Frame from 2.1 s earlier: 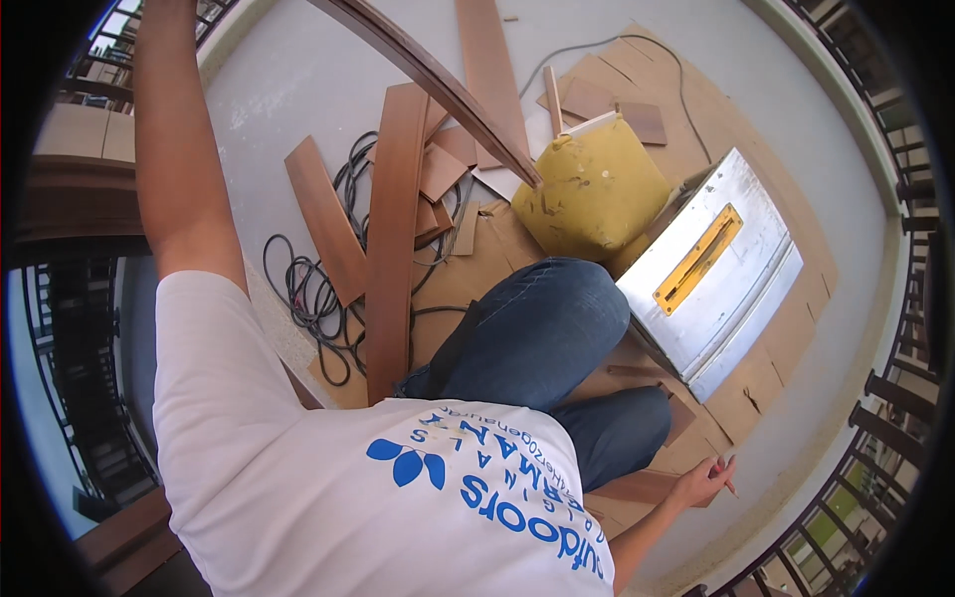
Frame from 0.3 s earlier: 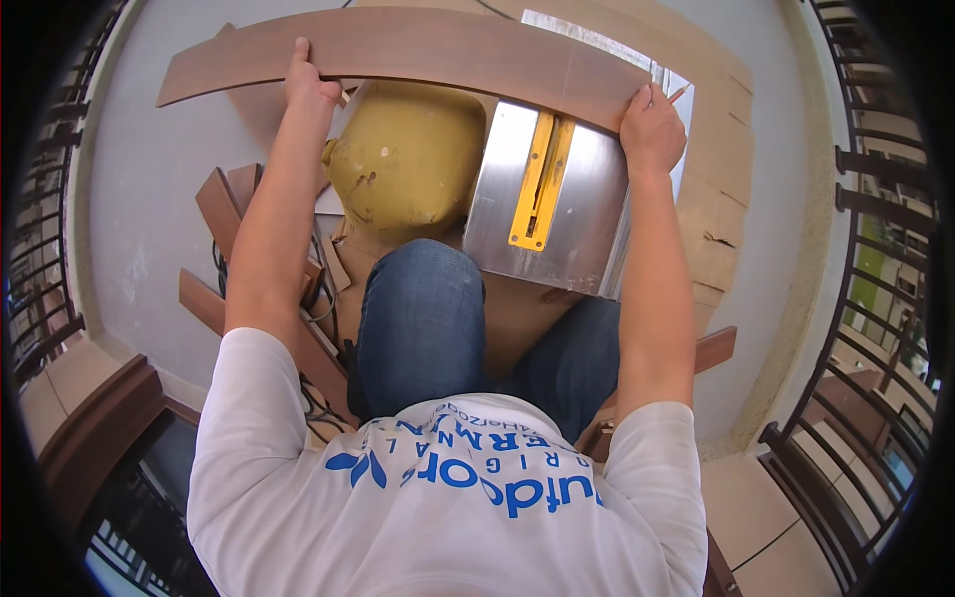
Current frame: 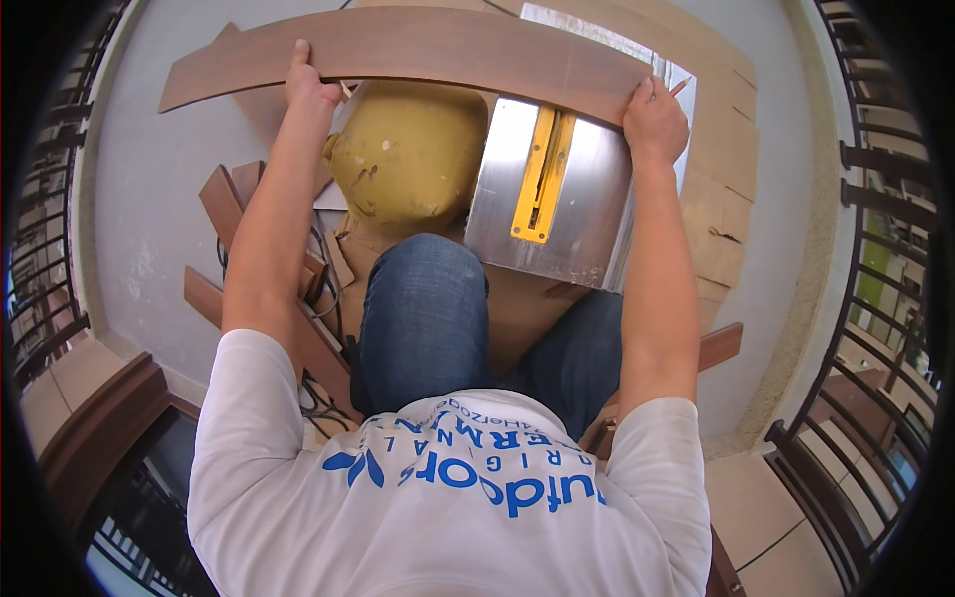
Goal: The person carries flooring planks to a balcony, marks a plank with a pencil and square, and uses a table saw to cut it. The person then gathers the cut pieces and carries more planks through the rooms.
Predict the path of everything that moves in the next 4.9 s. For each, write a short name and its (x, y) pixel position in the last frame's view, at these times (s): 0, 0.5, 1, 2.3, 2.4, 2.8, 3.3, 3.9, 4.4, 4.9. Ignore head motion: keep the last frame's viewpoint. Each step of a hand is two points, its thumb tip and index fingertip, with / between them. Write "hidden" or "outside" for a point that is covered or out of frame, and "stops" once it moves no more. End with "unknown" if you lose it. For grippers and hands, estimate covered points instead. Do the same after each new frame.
long brown flooring plank: (418, 45) (416, 46) (419, 53) (412, 57) (411, 57) (409, 59) (411, 63) (408, 72) (407, 80) (401, 88)
pencil: (679, 88) (680, 88) (679, 93) (677, 99) (678, 99) (676, 104) (676, 112) (676, 122) (675, 132) (672, 138)
left hand: (303, 40)/(314, 39) (306, 39)/(316, 39) (306, 41)/(317, 40) (303, 47)/(309, 49) (305, 47)/(311, 48) (300, 52)/(311, 52) (302, 56)/(310, 56) (296, 66)/(304, 63) (296, 74)/(304, 72) (293, 81)/(303, 79)
right hand: (648, 82)/(648, 88) (648, 85)/(648, 92) (648, 88)/(648, 95) (649, 93)/(648, 98) (648, 94)/(649, 99) (647, 98)/(648, 104) (646, 106)/(647, 108) (644, 116)/(645, 119) (641, 126)/(646, 122) (640, 134)/(644, 130)

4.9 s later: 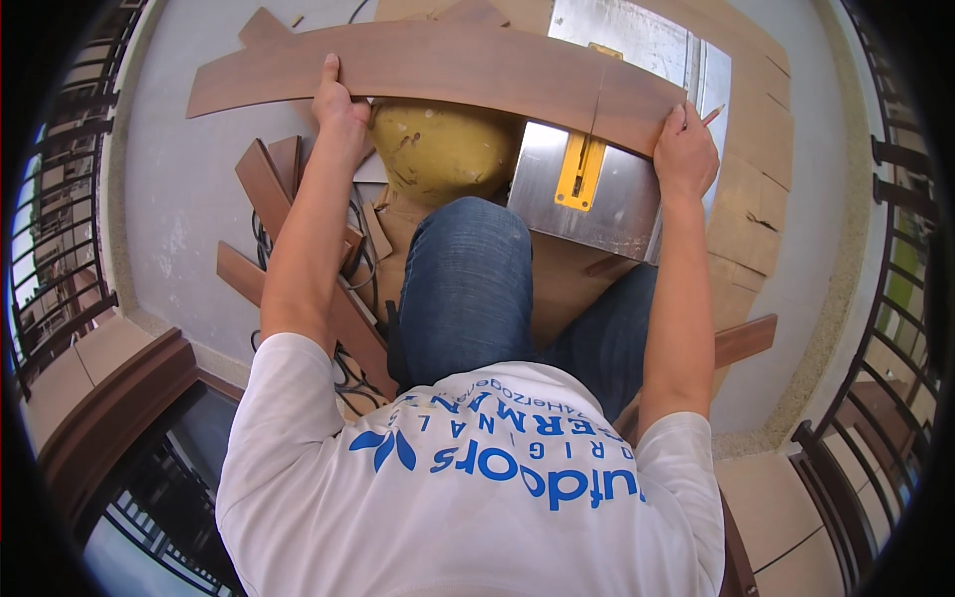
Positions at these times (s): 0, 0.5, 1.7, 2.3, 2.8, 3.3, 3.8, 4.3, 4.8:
long brown flooring plank: (442, 60) (442, 67) (443, 81) (442, 84) (443, 88) (442, 91) (442, 95) (440, 96) (419, 91)
pencil: (710, 115) (709, 123) (709, 134) (708, 137) (707, 141) (708, 145) (707, 148) (707, 155) (708, 162)
left hand: (331, 56)/(341, 55) (331, 63)/(340, 61) (325, 74)/(333, 71) (325, 78)/(333, 75) (324, 81)/(332, 77) stops
right hand: (679, 110)/(682, 106) (678, 116)/(683, 112) (674, 127)/(682, 120) (673, 131)/(682, 124) (673, 135)/(680, 127) (672, 139)/(681, 130) (671, 142)/(680, 134) unknown

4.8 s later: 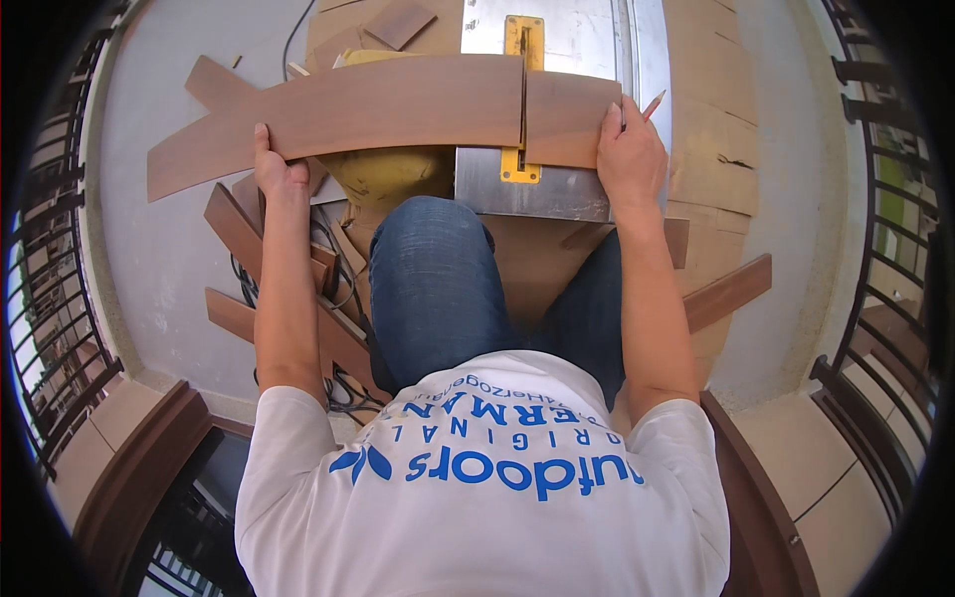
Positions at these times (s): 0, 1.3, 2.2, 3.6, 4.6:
long brown flooring plank: (346, 107) (304, 127) (318, 120) (257, 145) (242, 126)
long reddish-brown flooring plank: (336, 340) (336, 340) (336, 340) (336, 340) (281, 323)
pencil: (652, 106) (744, 317) (473, 150) (615, 283) (646, 250)
left hand: (260, 126)/(270, 117) (238, 142)/(245, 135) (263, 129)/(272, 120) (220, 127)/(217, 127) (322, 317)/(313, 323)
right hand: (615, 110)/(623, 103) (729, 293)/(746, 291) (457, 162)/(444, 143) (589, 291)/(581, 276) (626, 261)/(627, 249)

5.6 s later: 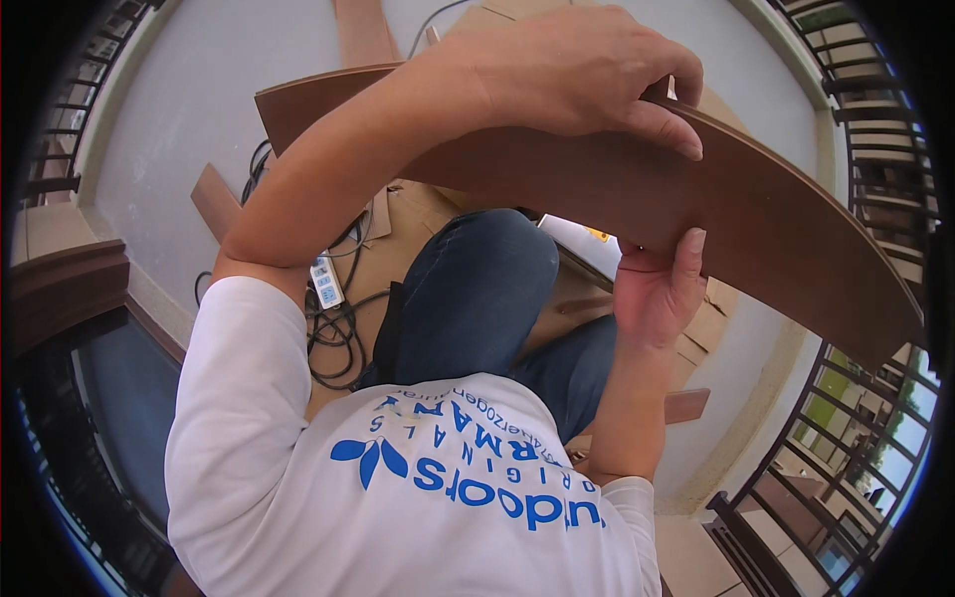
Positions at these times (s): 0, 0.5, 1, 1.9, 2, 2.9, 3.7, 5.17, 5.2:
long reddish-brown flooring plank: (627, 187) (715, 161) (669, 132) (667, 137) (668, 138) (659, 135) (662, 135) (656, 142) (657, 142)
left hand: (679, 141)/(654, 85) (508, 21)/(502, 20) (509, 33)/(492, 25) (504, 40)/(494, 35) (506, 39)/(496, 34) (503, 43)/(492, 35) (503, 36)/(495, 31) (499, 48)/(490, 40) (499, 48)/(490, 40)
right hand: (707, 254)/(696, 194) (780, 264)/(774, 240) (725, 220)/(716, 215) (724, 222)/(722, 224) (724, 224)/(722, 223) (722, 227)/(720, 228) (720, 224)/(719, 226) (718, 234)/(716, 234) (718, 234)/(715, 235)

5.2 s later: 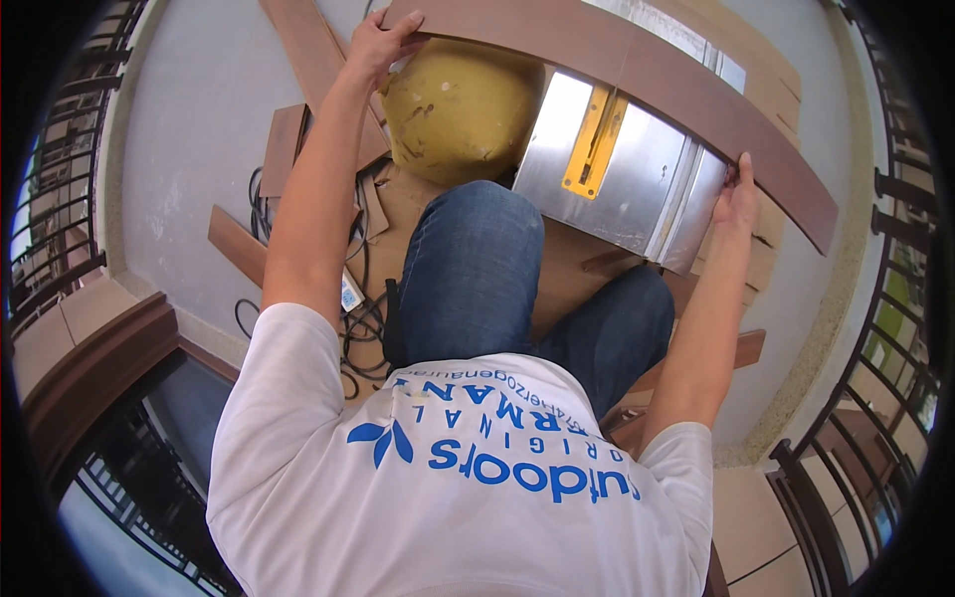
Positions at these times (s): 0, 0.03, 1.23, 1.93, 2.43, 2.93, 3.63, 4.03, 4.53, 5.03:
long reddish-brown flooring plank: (636, 63) (637, 62) (634, 85) (625, 102) (619, 109) (616, 117) (611, 122) stops
left hand: (420, 15)/(414, 9) (421, 16)/(415, 10) (409, 39)/(402, 31) (403, 53)/(397, 45) (397, 62)/(391, 54) (395, 70)/(387, 58) stops
right hand: (742, 156)/(741, 156) (742, 157)/(741, 158) (739, 179)/(739, 177) (733, 198)/(737, 193) (732, 205)/(732, 203) (731, 213)/(730, 211) (729, 219)/(727, 218) stops

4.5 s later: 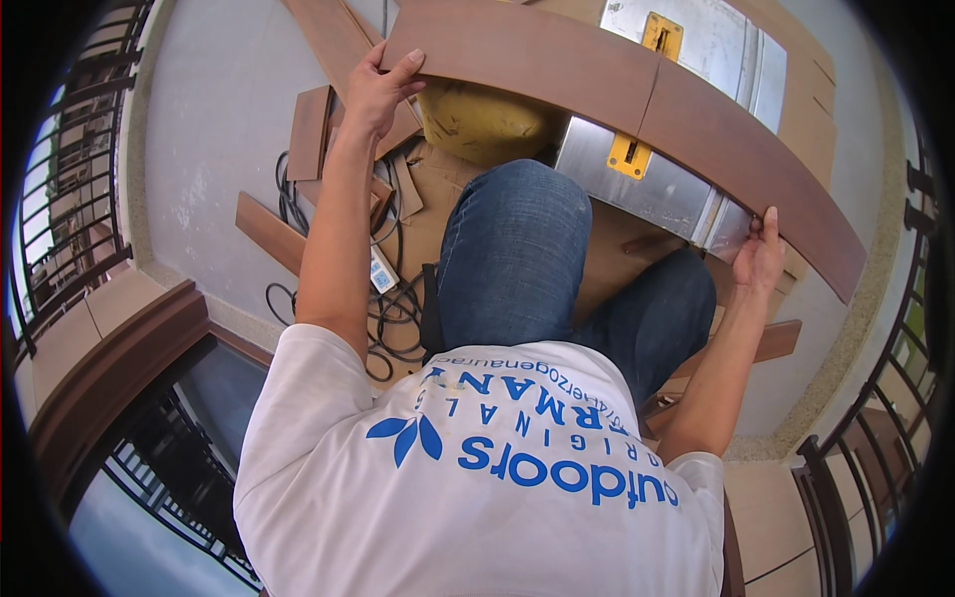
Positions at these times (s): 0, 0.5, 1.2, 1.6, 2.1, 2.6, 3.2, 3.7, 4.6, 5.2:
long reddish-brown flooring plank: (654, 101) (653, 104) (653, 106) (651, 102) (806, 218) (774, 351) (750, 314) (705, 305) stops
short cut plank piece: hidden hidden hidden hidden (490, 16) (310, 36) (307, 69) (369, 154) (315, 134) (315, 134)
right hand: (772, 208)/(772, 207) (772, 210)/(773, 208) (771, 213)/(772, 210) (772, 212)/(770, 210) (770, 213)/(770, 205) (778, 361)/(775, 357) (747, 319)/(748, 326) (770, 253)/(782, 242) (790, 18)/(799, 20) (742, 1)/(741, 25)

